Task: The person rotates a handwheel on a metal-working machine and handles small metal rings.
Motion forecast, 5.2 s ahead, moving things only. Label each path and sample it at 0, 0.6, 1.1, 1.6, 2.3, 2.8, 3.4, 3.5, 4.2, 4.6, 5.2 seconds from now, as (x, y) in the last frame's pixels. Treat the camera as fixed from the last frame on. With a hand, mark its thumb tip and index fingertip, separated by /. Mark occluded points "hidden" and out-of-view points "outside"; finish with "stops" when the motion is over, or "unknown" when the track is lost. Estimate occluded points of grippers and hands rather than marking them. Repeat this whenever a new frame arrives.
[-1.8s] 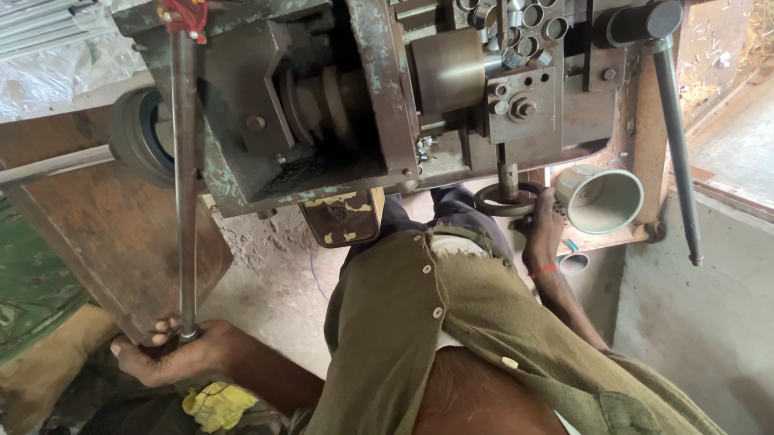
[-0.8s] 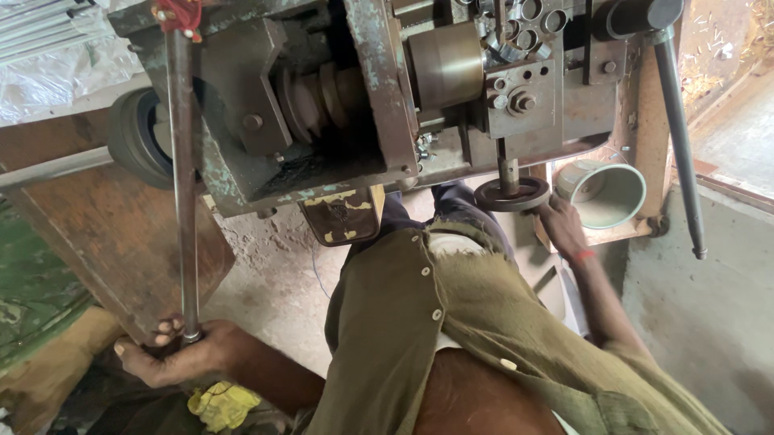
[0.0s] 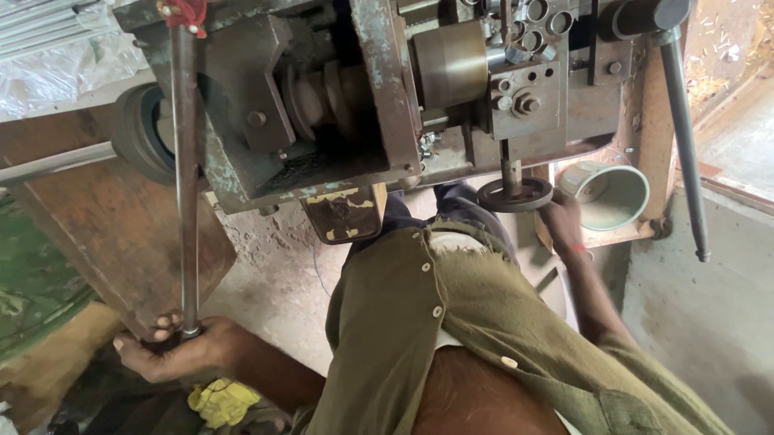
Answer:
left hand: (123, 355)/(118, 330) (141, 359)/(125, 335) (165, 316)/(128, 336) (166, 321)/(130, 345) (123, 351)/(130, 335) (128, 352)/(131, 332) (161, 330)/(125, 338) (165, 314)/(131, 341) (143, 355)/(118, 335) (145, 346)/(124, 336) (134, 356)/(131, 330)
right hand: (535, 200)/(528, 191) (567, 182)/(530, 208) (516, 204)/(502, 208) (487, 220)/(480, 224) (505, 202)/(500, 195) (569, 183)/(534, 184) (478, 209)/(480, 207) (475, 193)/(475, 191) (484, 206)/(479, 200) (482, 205)/(483, 200) (569, 184)/(530, 194)

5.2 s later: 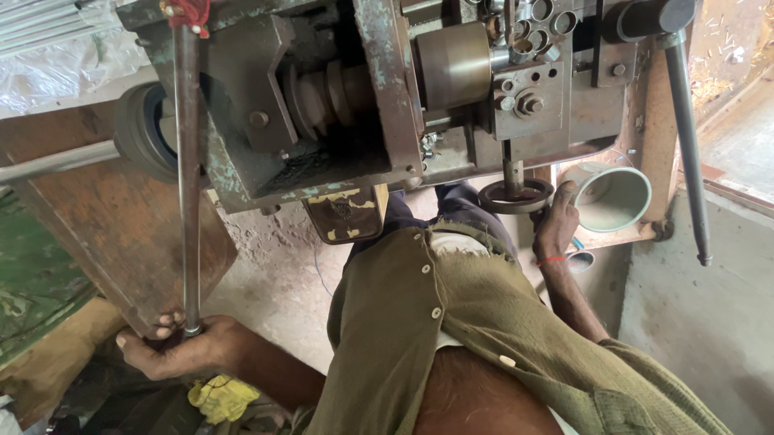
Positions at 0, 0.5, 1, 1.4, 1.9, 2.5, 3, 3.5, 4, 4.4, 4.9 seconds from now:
left hand: (137, 353)/(134, 327) (165, 312)/(131, 333) (183, 323)/(149, 340) (161, 330)/(136, 335) (131, 354)/(129, 334) (159, 320)/(127, 332) (150, 342)/(122, 330) (166, 320)/(136, 334) (124, 343)/(137, 328) (128, 349)/(134, 328) (151, 339)/(129, 325)
right hand: (575, 186)/(535, 195) (479, 197)/(480, 194) (504, 201)/(501, 197) (523, 220)/(519, 209) (560, 190)/(531, 187) (533, 199)/(518, 218) (513, 229)/(504, 226) (497, 213)/(484, 200) (527, 200)/(512, 208) (571, 184)/(533, 201) (523, 201)/(508, 212)

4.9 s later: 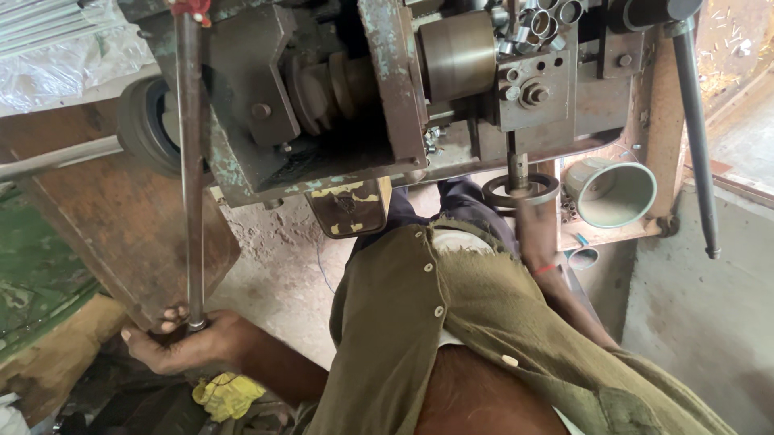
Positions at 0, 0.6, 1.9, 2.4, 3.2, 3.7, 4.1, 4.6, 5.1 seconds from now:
left hand: (152, 336)/(131, 322) (177, 323)/(149, 330) (141, 358)/(133, 331) (161, 338)/(135, 335) (125, 340)/(144, 331) (150, 351)/(133, 331) (127, 348)/(146, 336) (137, 355)/(129, 332) (158, 350)/(146, 328)
right hand: (524, 196)/(510, 208) (500, 198)/(491, 191) (574, 177)/(536, 201) (489, 191)/(490, 191) (503, 219)/(496, 214) (547, 187)/(521, 203) (573, 180)/(538, 186) (517, 194)/(513, 197) (518, 198)/(509, 195)

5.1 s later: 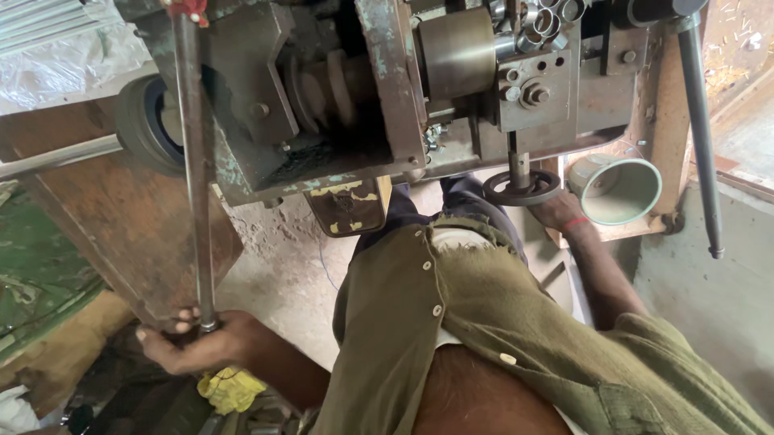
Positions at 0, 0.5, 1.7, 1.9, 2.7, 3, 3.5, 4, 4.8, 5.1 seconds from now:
left hand: (159, 346)/(147, 324) (132, 346)/(125, 324) (139, 349)/(129, 324) (179, 325)/(146, 335) (138, 348)/(137, 325) (127, 346)/(148, 336) (126, 345)/(148, 338) (178, 307)/(146, 334) (173, 299)/(137, 335) (162, 321)/(131, 331)
right hand: (519, 195)/(511, 192) (490, 202)/(492, 197) (490, 194)/(487, 197) (547, 195)/(536, 202) (536, 199)/(528, 194) (509, 198)/(502, 201) (574, 177)/(538, 186) (492, 201)/(488, 203) (498, 195)/(496, 185) (527, 193)/(527, 185)

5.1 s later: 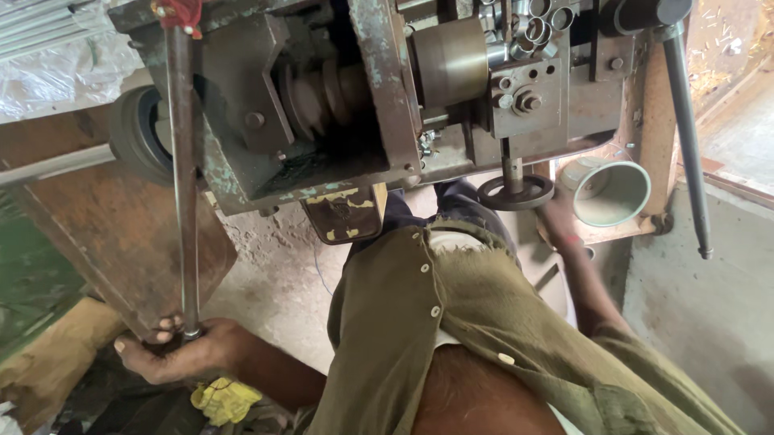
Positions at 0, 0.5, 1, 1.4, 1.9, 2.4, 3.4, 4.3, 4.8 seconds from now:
left hand: (157, 330)/(126, 341) (121, 350)/(136, 338) (130, 348)/(141, 332) (127, 346)/(139, 336) (130, 360)/(125, 334) (125, 355)/(132, 341) (143, 355)/(131, 335) (157, 327)/(126, 341) (127, 354)/(134, 337)
right hand: (521, 198)/(521, 190) (570, 182)/(534, 183) (521, 202)/(508, 215) (533, 217)/(523, 215) (504, 207)/(499, 202) (498, 210)/(496, 208) (481, 205)/(484, 204) (515, 217)/(508, 214) (552, 191)/(523, 196)

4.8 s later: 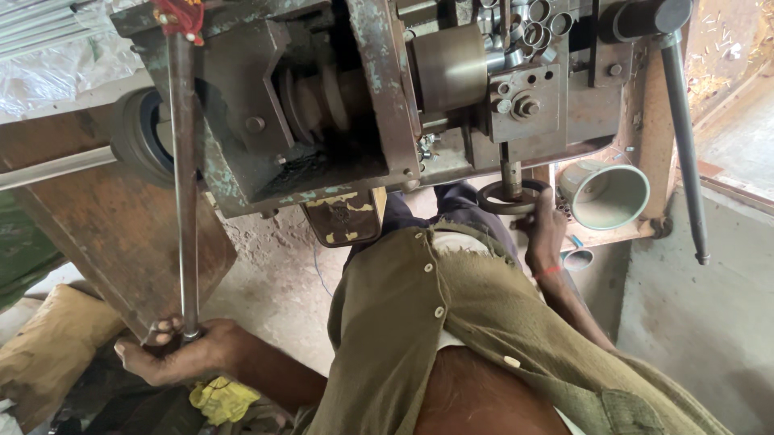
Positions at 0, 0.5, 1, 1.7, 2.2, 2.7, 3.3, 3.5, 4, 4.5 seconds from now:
left hand: (125, 353)/(132, 337) (122, 350)/(140, 337) (127, 354)/(125, 329) (130, 353)/(143, 338) (125, 354)/(132, 333) (127, 352)/(140, 332) (156, 337)/(125, 334) (168, 326)/(136, 337) (134, 362)/(122, 332) (124, 349)/(132, 332)
right hand: (550, 191)/(522, 195) (570, 183)/(531, 193) (495, 197)/(492, 195) (490, 206)/(480, 192) (495, 217)/(491, 221) (567, 181)/(532, 187) (479, 195)/(480, 194) (543, 203)/(530, 208) (493, 204)/(502, 201) (485, 212)/(483, 205)

